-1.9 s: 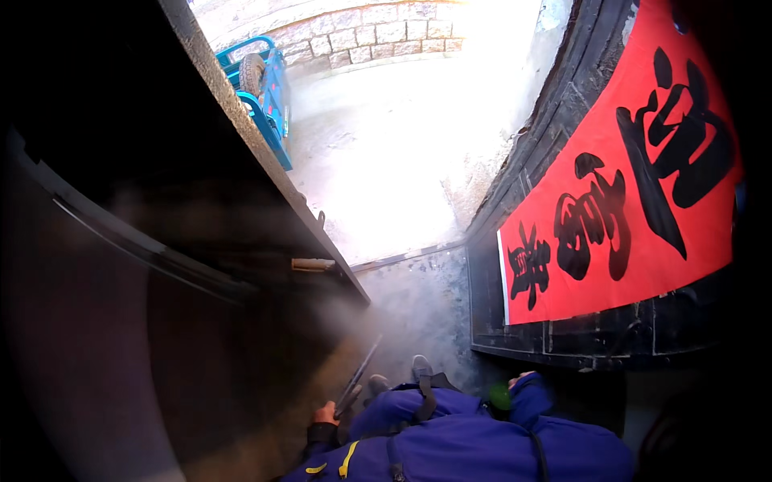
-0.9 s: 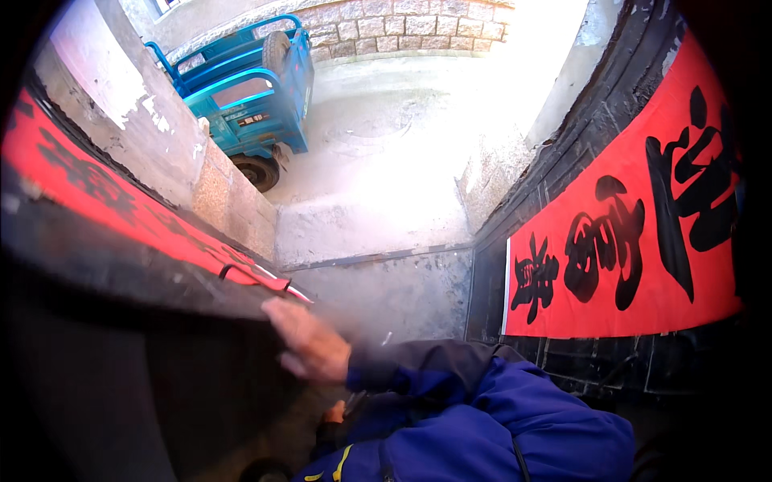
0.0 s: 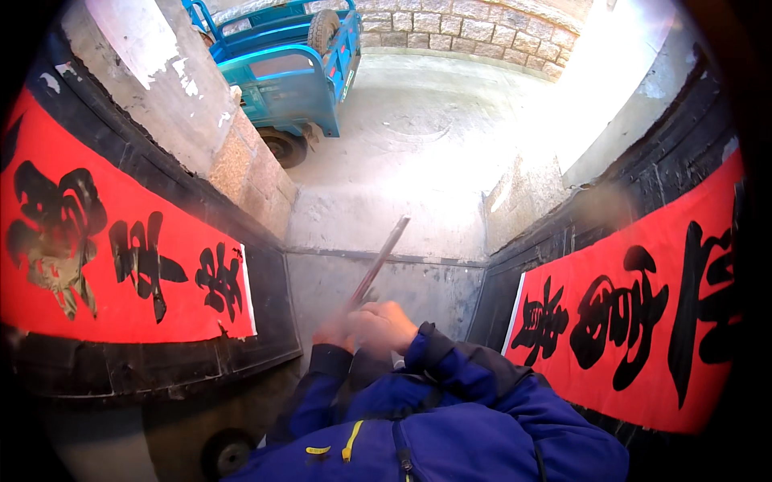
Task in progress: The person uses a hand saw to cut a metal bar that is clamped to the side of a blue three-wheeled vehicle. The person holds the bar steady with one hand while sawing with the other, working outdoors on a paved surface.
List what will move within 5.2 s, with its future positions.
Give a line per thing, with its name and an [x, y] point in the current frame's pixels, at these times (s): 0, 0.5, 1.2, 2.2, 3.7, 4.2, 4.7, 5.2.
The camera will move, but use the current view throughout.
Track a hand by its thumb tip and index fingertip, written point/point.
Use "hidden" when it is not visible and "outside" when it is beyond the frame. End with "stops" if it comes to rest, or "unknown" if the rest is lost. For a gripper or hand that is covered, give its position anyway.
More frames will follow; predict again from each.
silver metal bar: [365, 283] [397, 175] [422, 88] [368, 36] [341, 35] [338, 37] stops
hacksaw: [365, 298] [404, 182] [429, 87] [434, 18] [370, 2] [350, 13] [349, 19] [347, 22]
left hand: [353, 325]/[344, 320] [391, 199]/[386, 190] [419, 104]/[414, 95] [372, 37]/[369, 39] [342, 33]/[339, 32] [338, 35]/[337, 36] stops
right hand: [353, 327]/[347, 321] [412, 175]/[406, 155] [437, 87]/[438, 86] [462, 30]/[461, 32] [392, 1]/[392, 2] [373, 11]/[373, 10] [371, 16]/[370, 15] [371, 19]/[371, 18]

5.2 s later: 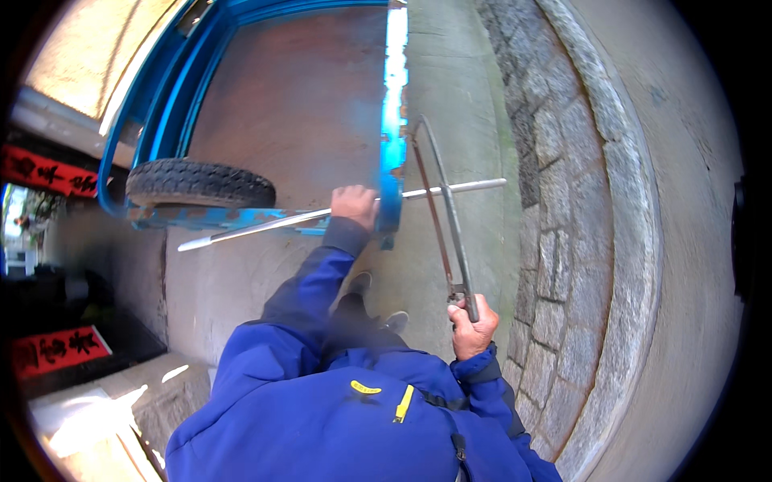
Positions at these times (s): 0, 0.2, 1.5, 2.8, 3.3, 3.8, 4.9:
hacksaw: [445, 217] [442, 214] [437, 218] [411, 229] [413, 228] [421, 237] [410, 233]
spare wheel with black tire: [200, 189] [200, 189] [200, 189] [200, 189] [200, 189] [196, 179] [234, 151]
left hand: [376, 202]/[373, 195] [378, 204]/[375, 191] [370, 201]/[380, 195] [375, 225]/[370, 200] [381, 231]/[368, 200] [390, 232]/[370, 201] [376, 231]/[367, 200]
right hand: [454, 307]/[459, 310] [454, 306]/[459, 308] [434, 308]/[443, 306] [394, 315]/[403, 316] [399, 310]/[410, 309] [413, 315]/[419, 318] [392, 315]/[402, 315]

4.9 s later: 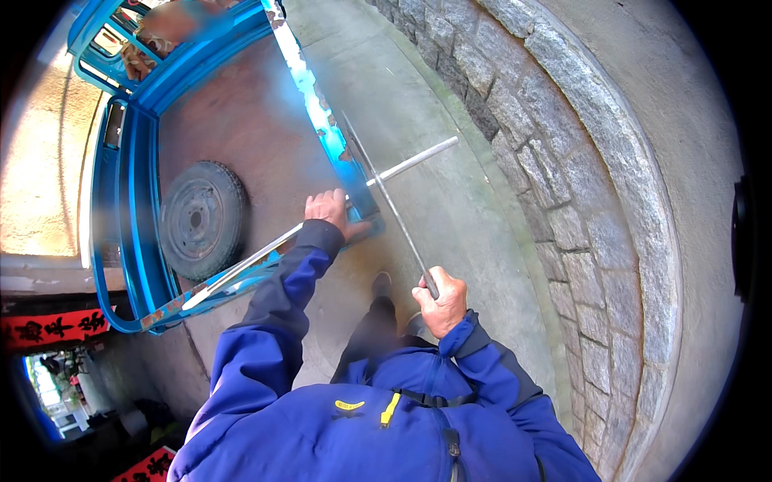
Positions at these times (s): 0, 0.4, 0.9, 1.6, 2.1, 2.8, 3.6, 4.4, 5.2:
hacksaw: [391, 205] [389, 202] [375, 208] [378, 224] [385, 214] [386, 222] [387, 209] [392, 203] [390, 201]
right hand: [416, 290]/[425, 285] [417, 287]/[425, 285] [404, 296]/[415, 291] [393, 306]/[414, 302] [405, 300]/[424, 296] [413, 304]/[424, 289] [415, 285]/[427, 276] [420, 273]/[430, 265] [418, 274]/[429, 266]

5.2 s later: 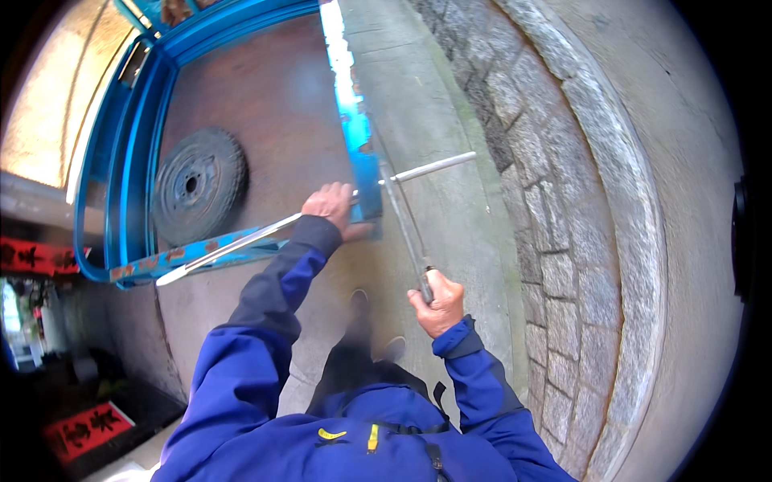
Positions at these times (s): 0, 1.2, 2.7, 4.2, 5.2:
hacksaw: [402, 211] [393, 219] [397, 222] [399, 223] [392, 196]
right hand: [411, 293]/[425, 287] [413, 306]/[429, 303] [422, 307]/[434, 304] [417, 309]/[432, 305] [405, 267]/[418, 262]

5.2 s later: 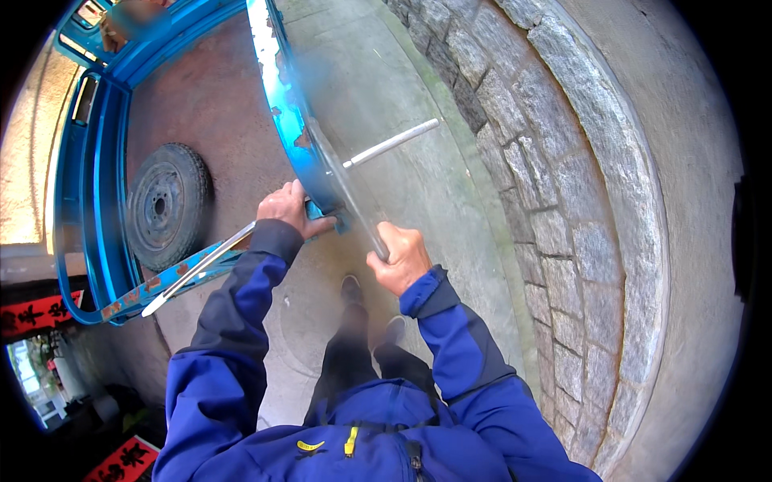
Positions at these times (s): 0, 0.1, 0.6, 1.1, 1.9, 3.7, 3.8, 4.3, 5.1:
hacksaw: [343, 183] [345, 196] [341, 184] [341, 183] [350, 213] [345, 191] [345, 192] [361, 226] [352, 198]
right hand: [372, 257]/[384, 250] [383, 282]/[394, 276] [369, 258]/[383, 249] [371, 253]/[383, 245] [388, 295]/[400, 290] [371, 248]/[381, 235] [372, 246]/[383, 232] [399, 299]/[405, 293] [378, 256]/[387, 251]

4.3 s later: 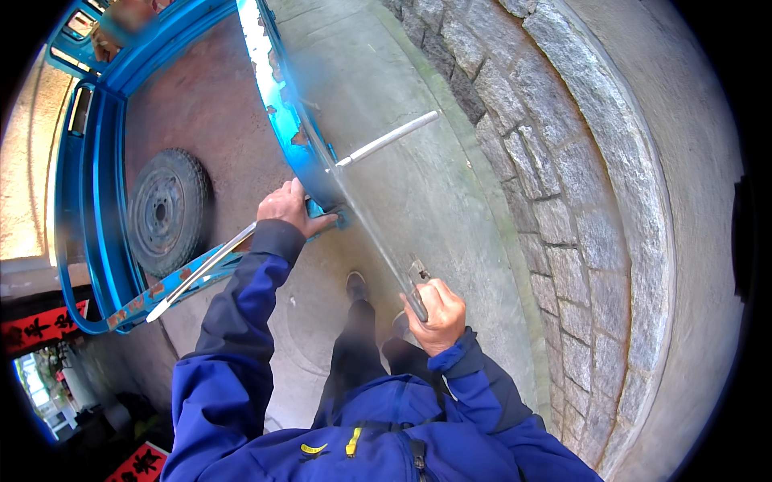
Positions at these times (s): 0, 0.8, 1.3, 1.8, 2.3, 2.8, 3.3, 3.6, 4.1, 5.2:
hacksaw: [367, 221] [356, 193] [362, 212] [372, 229] [372, 225] [360, 209] [355, 194] [364, 206] [359, 205] [354, 206]
right hand: [408, 294]/[414, 288] [385, 251]/[394, 245] [403, 283]/[410, 278] [414, 302]/[422, 298] [414, 302]/[422, 298] [401, 280]/[410, 276] [385, 260]/[395, 257] [404, 287]/[413, 284] [399, 273]/[405, 268] [390, 275]/[397, 272]

